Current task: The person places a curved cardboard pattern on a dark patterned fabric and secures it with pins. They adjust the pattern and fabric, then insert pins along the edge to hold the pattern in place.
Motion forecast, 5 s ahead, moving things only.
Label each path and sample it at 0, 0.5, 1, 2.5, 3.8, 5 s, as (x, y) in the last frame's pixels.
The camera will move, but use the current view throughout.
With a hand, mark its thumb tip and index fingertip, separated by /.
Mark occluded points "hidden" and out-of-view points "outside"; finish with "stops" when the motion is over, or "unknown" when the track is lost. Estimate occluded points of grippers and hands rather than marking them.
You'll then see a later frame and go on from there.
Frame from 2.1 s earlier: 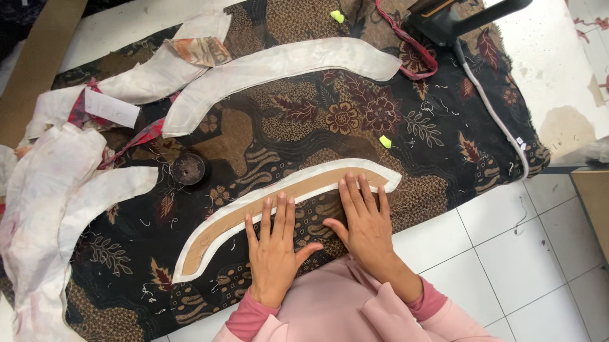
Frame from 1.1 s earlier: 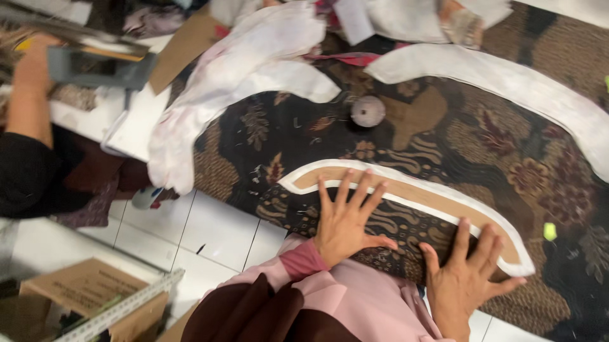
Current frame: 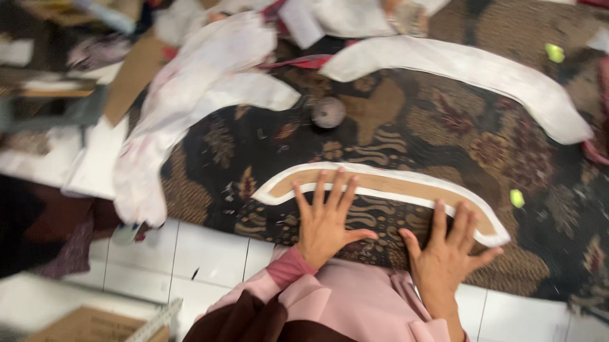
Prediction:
round dark metal weight: (328, 113) (328, 113) (328, 113) (393, 184) (397, 169) (397, 169)
curved cardboard pattern: (388, 185) (402, 182) (401, 181) (380, 182) stops
left hand: (376, 238)/(353, 176) (390, 243)/(372, 178) (391, 246)/(385, 182) (383, 242)/(359, 193) (361, 231)/(324, 182) (363, 230)/(327, 177)
right hand: (403, 231)/(441, 204) (399, 227)/(440, 198) (401, 230)/(443, 200) (383, 205)/(416, 162) (285, 180)/(279, 173) (287, 186)/(274, 181)

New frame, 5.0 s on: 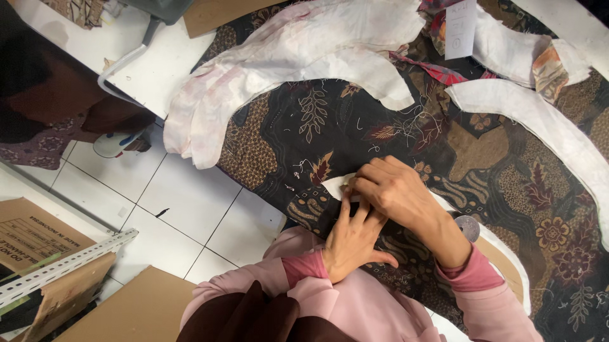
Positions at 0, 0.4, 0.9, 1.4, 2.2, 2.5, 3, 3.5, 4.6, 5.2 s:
left hand: (395, 264)/(386, 199) (396, 264)/(384, 198) (399, 263)/(387, 195) (399, 264)/(387, 196) (402, 263)/(404, 198) (403, 263)/(403, 199) (406, 256)/(404, 198) (376, 197)/(393, 196) (365, 200)/(391, 199) (361, 201)/(393, 200)
right hand: (363, 194)/(354, 182) (373, 193)/(366, 182) (391, 194)/(385, 180) (389, 192)/(385, 179) (416, 206)/(416, 194) (428, 212)/(431, 202) (439, 216)/(445, 213) (422, 222)/(423, 212) (376, 214)/(373, 202) (368, 221)/(366, 207)

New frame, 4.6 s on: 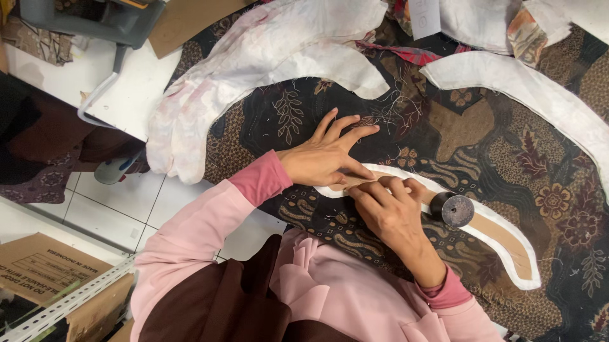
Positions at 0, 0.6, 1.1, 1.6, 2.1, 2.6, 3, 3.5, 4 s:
left hand: (347, 185)/(373, 180) (344, 187)/(375, 181) (346, 183)/(377, 182) (345, 183)/(376, 182) (360, 213)/(359, 178) (371, 230)/(355, 191) (369, 231)/(355, 196) (340, 185)/(355, 184) (340, 184)/(350, 184)
right hand: (359, 198)/(352, 187) (351, 207)/(345, 193) (334, 202)/(339, 193) (342, 204)/(347, 198) (373, 171)/(370, 162) (346, 183)/(337, 172) (333, 191)/(327, 182) (363, 197)/(359, 186) (343, 199)/(340, 190)

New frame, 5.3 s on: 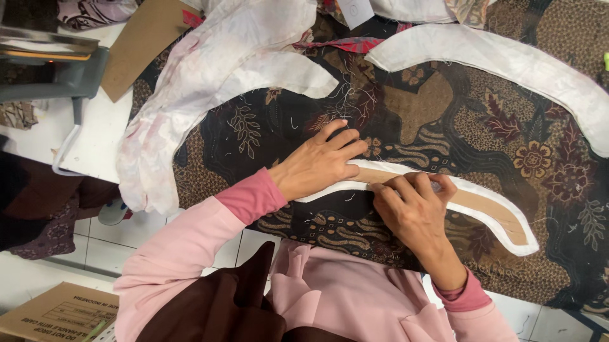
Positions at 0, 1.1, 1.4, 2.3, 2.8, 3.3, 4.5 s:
round dark metal weight: (437, 189) (437, 189) (437, 189) (437, 189) (437, 189) (437, 189) (355, 172)
yellow tailor's chalk: hidden hidden hidden (473, 173) (465, 200) (486, 211) (473, 208)
left hand: (347, 172)/(353, 170) (357, 205)/(372, 178) (362, 208)/(375, 179) (369, 203)/(375, 177) (378, 205)/(374, 178) (380, 202)/(374, 180) (364, 189)/(373, 155)
right hand: (378, 193)/(377, 186) (389, 180)/(391, 173) (414, 176)/(414, 168) (471, 185)/(466, 178) (436, 214)/(462, 195) (437, 223)/(484, 205) (426, 224)/(470, 203)

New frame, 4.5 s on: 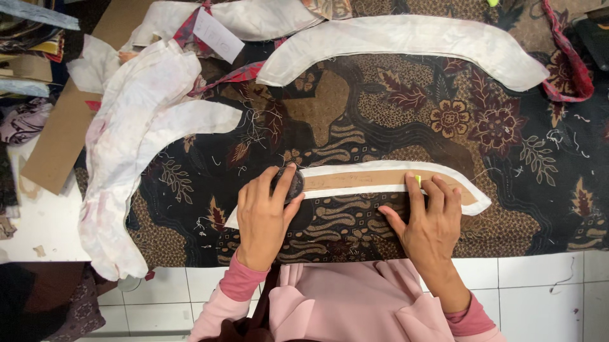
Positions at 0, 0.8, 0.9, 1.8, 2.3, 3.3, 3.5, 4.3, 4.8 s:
yellow tailor's chalk: (417, 180) (402, 172) hidden hidden hidden hidden hidden hidden hidden
left hand: (301, 196)/(292, 164) (382, 222)/(374, 184) (383, 221)/(377, 189) (384, 217)/(383, 190) (384, 217)/(379, 189) (389, 214)/(392, 180) (394, 213)/(395, 180) (409, 212)/(413, 180) (424, 214)/(432, 183)
right hand: (380, 207)/(411, 175) (403, 192)/(394, 173) (381, 185)/(370, 170) (326, 177)/(327, 170) (346, 178)/(346, 169) (393, 179)/(394, 170) (395, 179)/(396, 171) (420, 178)/(421, 170) (432, 179)/(437, 171)

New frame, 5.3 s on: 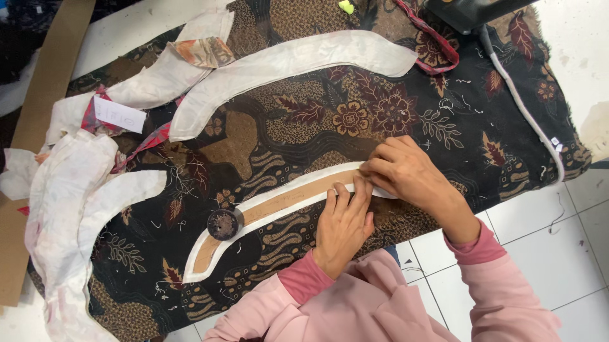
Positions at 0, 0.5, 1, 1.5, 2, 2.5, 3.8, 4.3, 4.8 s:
yellow tailor's chalk: hidden hidden hidden (394, 185) (397, 184) (398, 187) (398, 188) (382, 190) (392, 188)
left hand: (369, 212)/(364, 178) (373, 209)/(373, 178) (375, 209)/(377, 175) (376, 207)/(381, 176) (372, 207)/(384, 176) (386, 175)/(385, 178) (379, 181)/(391, 185) stops
right hand: (369, 178)/(363, 170) (377, 182)/(375, 171) (392, 186)/(391, 176) (400, 190)/(400, 181) (405, 190)/(406, 184) (409, 195)/(405, 186) (409, 194)/(407, 187) (392, 201)/(389, 191) (400, 198)/(400, 190)

